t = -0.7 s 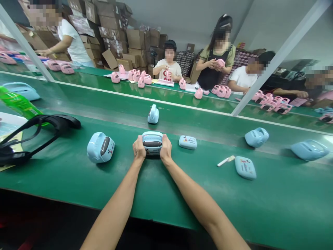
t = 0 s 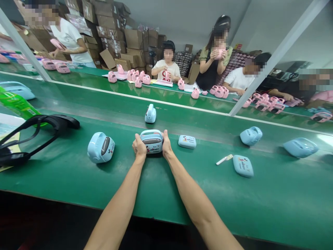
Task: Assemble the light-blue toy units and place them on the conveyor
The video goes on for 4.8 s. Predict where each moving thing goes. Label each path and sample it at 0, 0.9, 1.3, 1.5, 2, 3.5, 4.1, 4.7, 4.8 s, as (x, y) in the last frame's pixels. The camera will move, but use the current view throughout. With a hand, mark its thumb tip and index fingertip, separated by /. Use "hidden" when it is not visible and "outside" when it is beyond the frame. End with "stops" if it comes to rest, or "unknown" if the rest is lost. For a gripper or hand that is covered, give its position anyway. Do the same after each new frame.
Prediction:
light-blue toy speaker with handle: (152, 142) (154, 137) (156, 136) (163, 144) (164, 158) (160, 145) (164, 148) stops
left hand: (136, 133)/(145, 137) (148, 133)/(152, 132) (146, 132)/(150, 132) (157, 137)/(156, 134) (165, 148)/(166, 147) (150, 143)/(155, 141) (152, 140)/(158, 141) (152, 136)/(159, 143) (153, 133)/(159, 141)
right hand: (165, 129)/(150, 133) (161, 132)/(158, 128) (152, 142)/(160, 129) (162, 149)/(169, 143) (155, 154)/(157, 161) (169, 151)/(168, 146) (170, 151)/(166, 142) (178, 142)/(168, 143) (170, 142)/(167, 142)

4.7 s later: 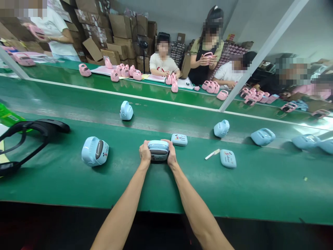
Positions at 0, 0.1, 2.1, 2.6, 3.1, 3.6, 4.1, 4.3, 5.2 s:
light-blue toy speaker with handle: (158, 151) (157, 151) (168, 112) stops
light-blue toy speaker with handle: (221, 128) (221, 128) hidden (169, 150) (155, 155) (157, 153) (161, 157) (162, 156) (167, 156)
light-blue Mickey cover plate: (179, 139) (179, 139) (179, 139) (177, 140) (175, 141) (168, 143) (162, 156) (163, 155) (158, 158)
left hand: (146, 138)/(153, 143) (146, 135)/(153, 142) (154, 162)/(156, 158) (148, 146)/(163, 141) (136, 156)/(146, 148) (143, 154)/(145, 148) (149, 153)/(149, 148) (153, 154)/(151, 149) (151, 152)/(158, 148)
right hand: (170, 142)/(161, 143) (163, 144)/(160, 143) unknown

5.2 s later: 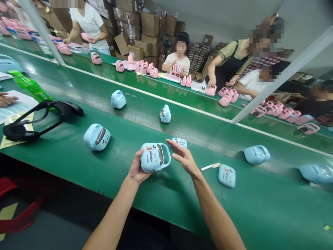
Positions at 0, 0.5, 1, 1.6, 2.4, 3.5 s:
light-blue Mickey cover plate: (152, 156) (161, 163) (161, 164) (155, 157) (152, 163) hidden
left hand: (146, 148)/(154, 146) (156, 156)/(155, 148) (159, 159)/(155, 150) (152, 155)/(148, 146) (137, 146)/(150, 149) (140, 146)/(141, 145)
right hand: (171, 155)/(165, 141) (157, 186)/(154, 148) (159, 185)/(154, 150) (158, 172)/(163, 142) (165, 150)/(157, 147) unknown

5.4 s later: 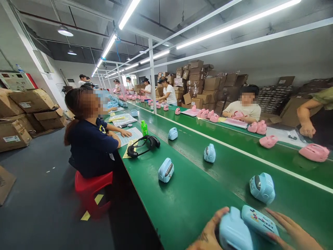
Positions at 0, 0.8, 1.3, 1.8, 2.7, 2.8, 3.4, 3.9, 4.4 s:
light-blue toy speaker with handle: (234, 231) (205, 204) (205, 205) (207, 204) (217, 206) (217, 206) (217, 207) (216, 205) (223, 213)
light-blue Mickey cover plate: (260, 222) (258, 223) (258, 224) (263, 224) (227, 209) (227, 208) (217, 205) (217, 204) (227, 212)
left hand: (229, 249)/(222, 210) (193, 198)/(208, 201) (193, 197)/(209, 202) (194, 196)/(207, 200) (209, 204)/(204, 188) (208, 203)/(205, 189) (204, 197)/(207, 191) (202, 199)/(206, 191) (211, 208)/(214, 198)

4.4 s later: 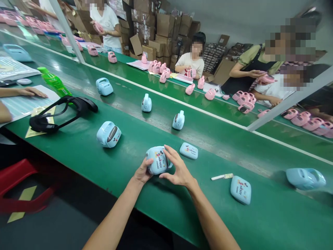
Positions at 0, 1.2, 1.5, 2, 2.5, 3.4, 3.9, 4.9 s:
light-blue toy speaker with handle: (158, 160) (156, 164) (154, 164) (158, 158) (161, 157) (162, 153) (167, 154) (152, 140)
light-blue Mickey cover plate: (158, 160) (160, 165) (159, 164) (157, 160) (160, 164) (160, 159) (165, 158) (156, 143)
left hand: (153, 159)/(157, 150) (156, 162)/(157, 148) (154, 161)/(157, 149) (156, 164)/(151, 147) (149, 147)/(159, 150) (155, 139)/(159, 142) (164, 151)/(163, 144) (155, 144)/(147, 141)
right hand: (158, 178)/(161, 150) (158, 181)/(151, 155) (155, 183)/(149, 155) (167, 159)/(168, 148) unknown

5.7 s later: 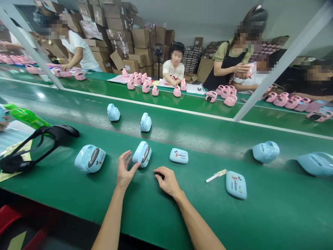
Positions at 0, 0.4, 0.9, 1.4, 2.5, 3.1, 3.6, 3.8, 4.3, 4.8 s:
light-blue toy speaker with handle: (142, 154) (139, 155) (142, 156) (168, 153) (186, 128) stops
light-blue toy speaker with handle: (266, 151) (266, 151) (266, 151) (266, 151) (252, 144) (177, 180) (143, 170) (143, 172) (148, 175) (149, 176)
light-blue Mickey cover plate: (147, 157) (135, 150) (139, 151) (168, 157) hidden hidden hidden hidden hidden hidden
light-blue Mickey cover plate: (179, 156) (179, 156) (179, 156) (179, 156) (179, 156) (179, 156) (177, 153) (177, 154) (160, 169) (156, 171)
left hand: (138, 161)/(130, 153) (130, 154)/(133, 153) (134, 155)/(138, 152) (135, 147)/(136, 142) (135, 161)/(132, 156) (174, 193)/(173, 169) (140, 168)/(138, 160) (143, 169)/(139, 160) (153, 170)/(147, 157) (152, 167)/(153, 160)
right hand: (157, 175)/(151, 173) (157, 175)/(152, 173) (157, 171)/(154, 167) (181, 159)/(173, 155) (256, 142)/(262, 135) (180, 160)/(177, 154) (178, 164)/(179, 150) (178, 163)/(181, 151) (154, 176)/(158, 159) (156, 172)/(157, 160)

